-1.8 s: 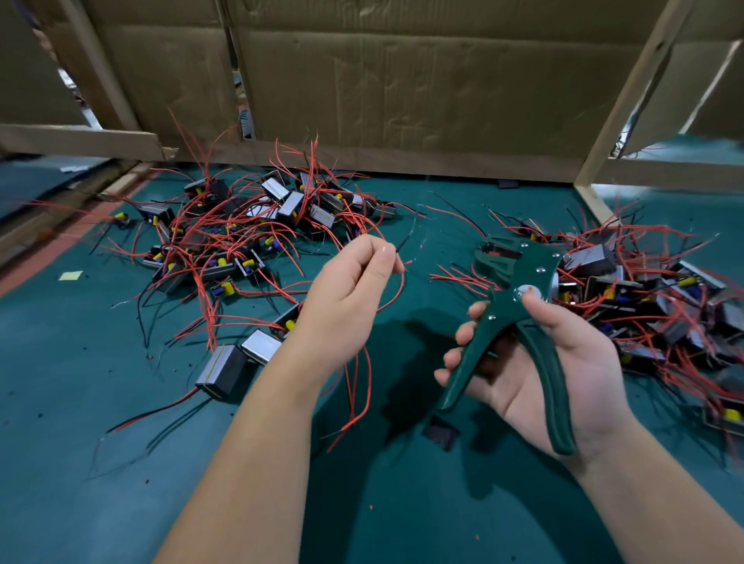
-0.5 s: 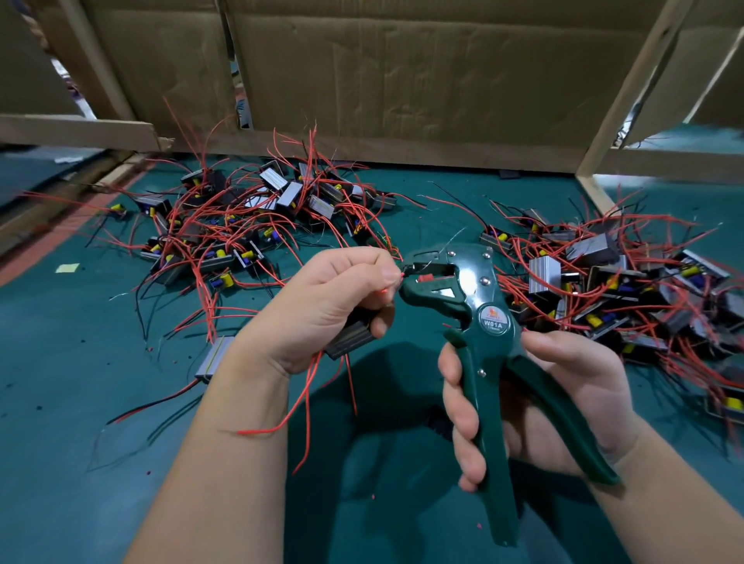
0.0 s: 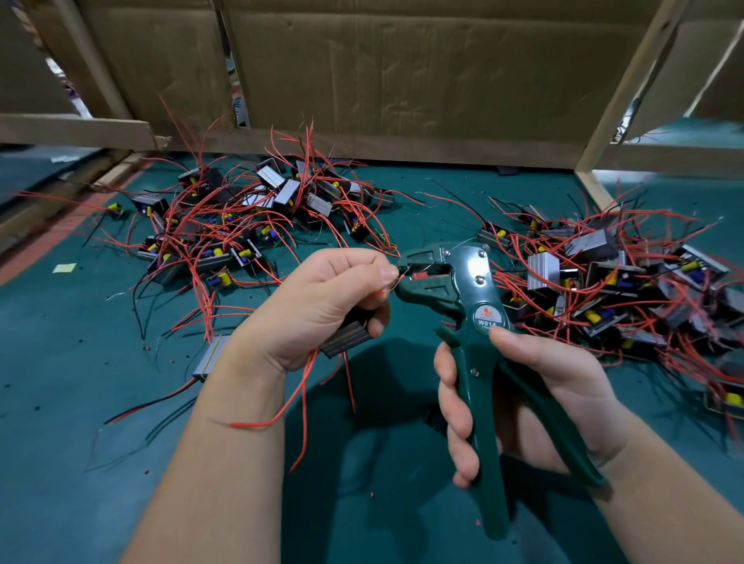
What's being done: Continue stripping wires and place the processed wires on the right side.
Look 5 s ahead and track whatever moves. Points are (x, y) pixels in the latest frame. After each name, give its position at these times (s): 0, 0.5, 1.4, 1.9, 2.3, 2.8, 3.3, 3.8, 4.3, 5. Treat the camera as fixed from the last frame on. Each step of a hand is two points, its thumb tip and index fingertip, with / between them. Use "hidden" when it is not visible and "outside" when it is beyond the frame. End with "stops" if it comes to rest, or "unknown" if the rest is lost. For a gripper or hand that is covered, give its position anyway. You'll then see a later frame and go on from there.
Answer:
green wire stripper: (482, 334) (486, 325) (554, 275) (539, 285) (553, 275) (537, 281) (542, 279) (524, 287) (533, 288) (548, 286)
black module with red wires: (346, 335) (364, 330) hidden hidden hidden hidden hidden hidden hidden hidden
black module with red wires: hidden hidden hidden hidden (445, 244) (449, 256) (460, 258) (444, 288) (383, 307) (386, 298)
left hand: (395, 272)/(380, 304) (383, 276)/(396, 302) (351, 218)/(361, 227) (284, 265)/(298, 276) (446, 297)/(464, 281) (435, 303)/(449, 313) (445, 271)/(425, 232) (460, 286)/(466, 266) (400, 242)/(399, 258) (437, 273)/(428, 285)
right hand: (475, 333)/(433, 378) (457, 304)/(449, 363) (510, 296)/(483, 252) (508, 307)/(479, 251) (583, 288)/(473, 241) (564, 304)/(450, 259) (568, 301)/(454, 255) (552, 286)/(438, 269) (546, 301)/(452, 266) (528, 314)/(456, 269)

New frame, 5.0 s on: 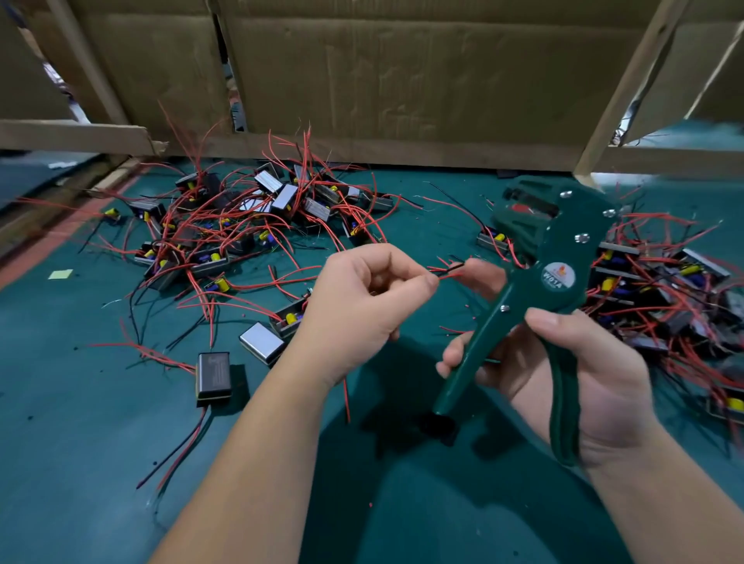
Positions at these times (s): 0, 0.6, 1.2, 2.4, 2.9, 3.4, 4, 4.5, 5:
green wire stripper: (548, 293) (505, 320) (504, 321) (493, 318) (506, 302) (579, 275) (539, 290) (541, 289) (532, 292)
black module with red wires: (384, 305) (351, 329) (343, 329) (356, 312) (414, 286) hidden hidden hidden hidden
small yellow circuit board with wires: (219, 285) (219, 285) (219, 285) (219, 285) (219, 285) (219, 285) (301, 186) (439, 219) (169, 319)
left hand: (435, 279)/(426, 291) (408, 278)/(399, 280) (394, 279)/(386, 290) (376, 237)/(382, 249) (442, 277)/(447, 279) (272, 297)/(278, 277) (338, 234)/(333, 219) (423, 265)/(414, 239) (266, 241)/(280, 185)
right hand: (527, 322)/(455, 275) (505, 345)/(417, 331) (466, 318)/(462, 368) (485, 337)/(430, 338) (522, 322)/(422, 282) (551, 281)/(518, 243) (517, 304)/(470, 249) (559, 314)/(452, 265) (544, 316)/(445, 263)

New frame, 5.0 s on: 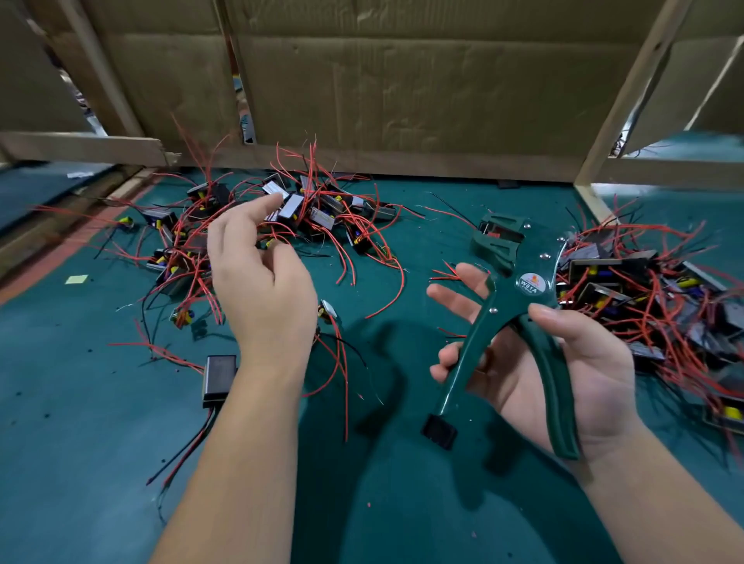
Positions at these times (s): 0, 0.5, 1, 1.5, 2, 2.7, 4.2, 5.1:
green wire stripper: (523, 300) (521, 302) (513, 305) (485, 321) (488, 327) (517, 308) (491, 320) (516, 296)
black module with red wires: hidden (294, 328) (352, 305) (359, 328) (369, 332) (374, 329) (366, 310) (456, 296)
left hand: (271, 250)/(286, 197) (296, 348)/(347, 321) (375, 247)/(384, 226) (410, 253)/(412, 252) (413, 253)/(419, 260) (325, 211)/(379, 280) (348, 221)/(375, 264) (416, 264)/(436, 294)
right hand: (532, 323)/(443, 271) (536, 325)/(443, 272) (524, 322)/(437, 276) (488, 344)/(408, 324) (474, 338)/(425, 348) (522, 286)/(463, 306) (485, 337)/(430, 327) (520, 332)/(444, 271)

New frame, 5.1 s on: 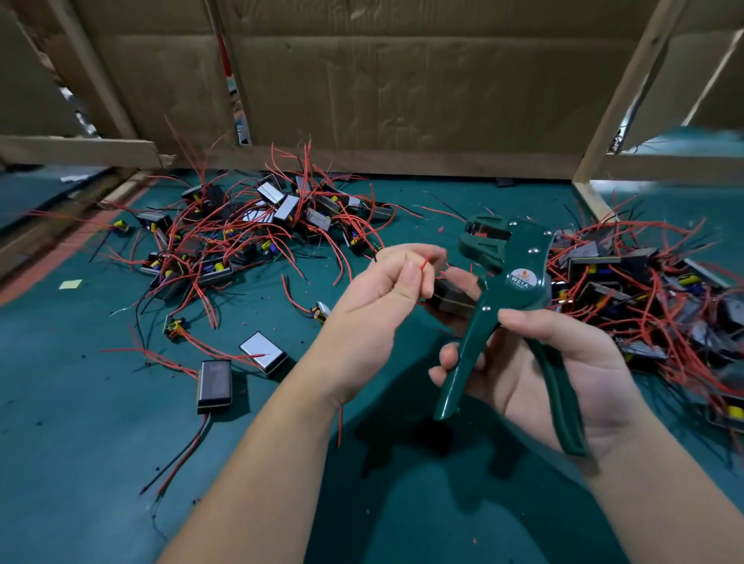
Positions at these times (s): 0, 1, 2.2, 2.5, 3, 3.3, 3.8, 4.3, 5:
green wire stripper: (514, 297) (520, 303) (514, 303) (512, 303) (522, 302) (521, 302) (478, 333) (479, 334) (494, 330)
black module with red wires: hidden hidden (351, 214) (386, 264) (350, 258) (324, 264) (315, 252) (321, 253) (335, 262)
left hand: (412, 265)/(432, 295) (221, 276)/(211, 256) (400, 207)/(366, 197) (388, 269)/(406, 252) (391, 271)/(392, 255) (376, 262)/(360, 252) (383, 271)/(351, 242) (382, 277)/(361, 253) (390, 278)/(368, 256)
right hand: (518, 334)/(441, 272) (478, 323)/(475, 268) (491, 328)/(449, 275) (495, 326)/(447, 274) (507, 317)/(459, 270) (508, 317)/(451, 271) (493, 349)/(408, 356) (479, 358)/(426, 362) (475, 301)/(453, 364)

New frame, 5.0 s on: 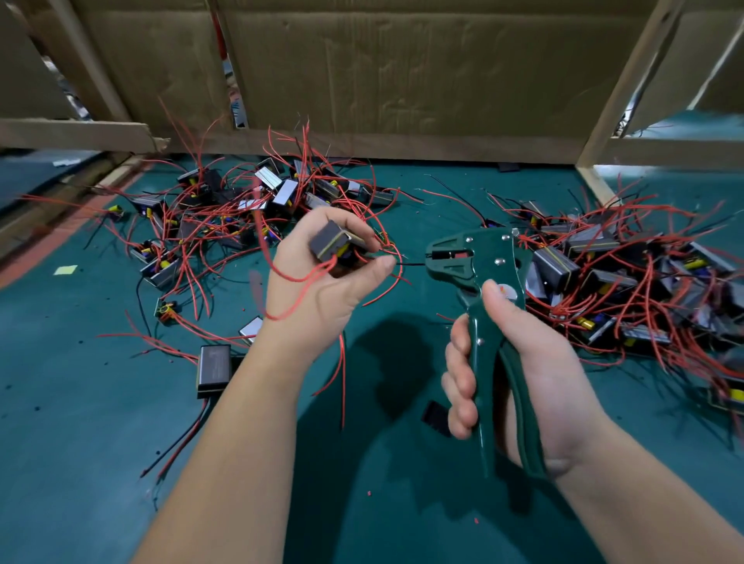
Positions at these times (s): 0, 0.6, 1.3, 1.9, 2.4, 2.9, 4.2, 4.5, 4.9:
green wire stripper: (499, 312) (477, 314) (486, 316) (501, 318) (502, 298) (479, 314) (497, 300) (503, 293) (505, 292)
black module with red wires: (336, 244) (317, 239) (309, 235) (306, 236) (387, 273) (390, 267) hidden hidden hidden
tangled bunch of wired modules: (288, 191) (288, 191) (288, 191) (288, 191) (288, 191) (288, 191) (301, 185) (316, 189) (274, 126)
left hand: (392, 261)/(370, 238) (371, 244)/(343, 222) (364, 242)/(336, 216) (361, 240)/(333, 219) (367, 300)/(408, 236) (370, 300)/(406, 221) (335, 225)/(336, 159) (332, 221)/(322, 178) (285, 160)/(268, 112)
right hand: (480, 283)/(457, 347) (483, 332)/(416, 330) (477, 335)/(425, 340) (450, 311)/(448, 355) (527, 270)/(412, 271) (469, 331)/(401, 308) (471, 323)/(449, 275) (478, 322)/(450, 279) (482, 316)/(457, 274)

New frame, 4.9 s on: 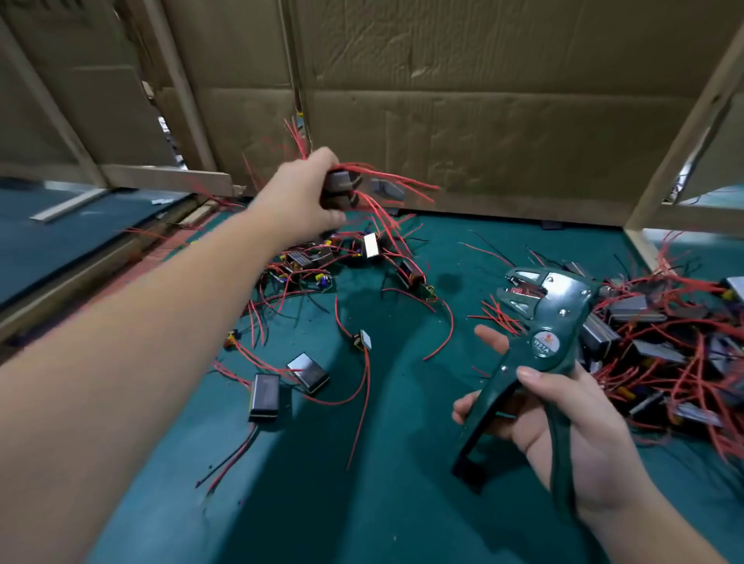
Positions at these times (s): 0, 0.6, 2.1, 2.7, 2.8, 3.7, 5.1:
green wire stripper: (539, 357) (540, 358) (579, 355) (560, 352) (560, 352) (542, 361) (545, 360)
tangled bunch of wired modules: (337, 188) (329, 278) (333, 309) stops
black module with red wires: hidden hidden (464, 308) (506, 342) (503, 335) (426, 336) (431, 344)
left hand: (342, 216)/(333, 176) (339, 245)/(366, 173) (416, 218)/(442, 223) (413, 260)/(498, 324) (419, 266)/(482, 347) (432, 281)/(431, 290) (457, 303)/(456, 317)
right hand: (515, 378)/(492, 333) (521, 377)/(491, 334) (575, 329)/(491, 308) (581, 373)/(501, 341) (577, 371)/(500, 338) (537, 380)/(477, 311) (511, 402)/(475, 323)

